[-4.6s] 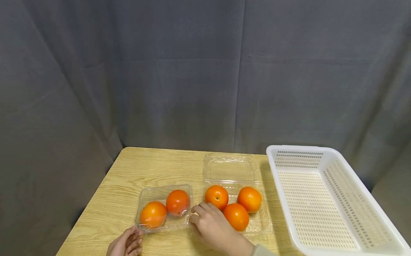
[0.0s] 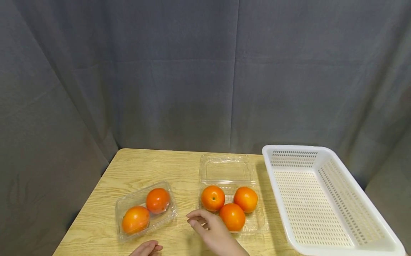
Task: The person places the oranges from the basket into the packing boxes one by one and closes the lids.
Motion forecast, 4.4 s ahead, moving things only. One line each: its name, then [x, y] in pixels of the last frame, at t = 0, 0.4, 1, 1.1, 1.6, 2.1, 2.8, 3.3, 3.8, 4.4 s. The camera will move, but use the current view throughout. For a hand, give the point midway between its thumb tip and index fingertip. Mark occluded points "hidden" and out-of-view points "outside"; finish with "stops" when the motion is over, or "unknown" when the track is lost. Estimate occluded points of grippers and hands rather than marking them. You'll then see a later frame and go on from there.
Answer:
right hand: [190, 214] [206, 205] [219, 203] [221, 203] [228, 200] [227, 195] [230, 182] [239, 163] [244, 163] unknown

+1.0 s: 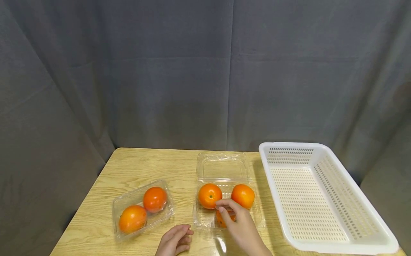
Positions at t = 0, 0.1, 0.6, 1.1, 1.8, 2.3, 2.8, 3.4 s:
left hand: [192, 220] [195, 219] [201, 215] stops
right hand: [217, 201] [218, 201] [225, 198] [224, 193] [227, 179] [236, 161] [241, 161] unknown

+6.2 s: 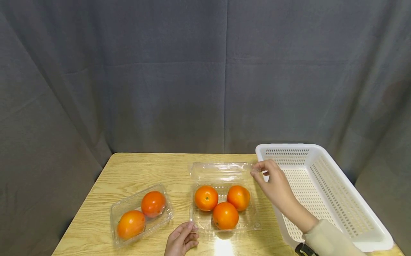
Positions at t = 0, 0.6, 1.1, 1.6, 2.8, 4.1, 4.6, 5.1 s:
clear plastic clamshell box with three oranges: [224, 199] [224, 204] [224, 205] [223, 207] [224, 207] [218, 210] [217, 210] hidden
left hand: [197, 217] [196, 217] [196, 217] [195, 217] [195, 215] [189, 220] [190, 221] unknown
right hand: [251, 169] [254, 190] [253, 209] [251, 221] [253, 227] [251, 222] [247, 222] unknown

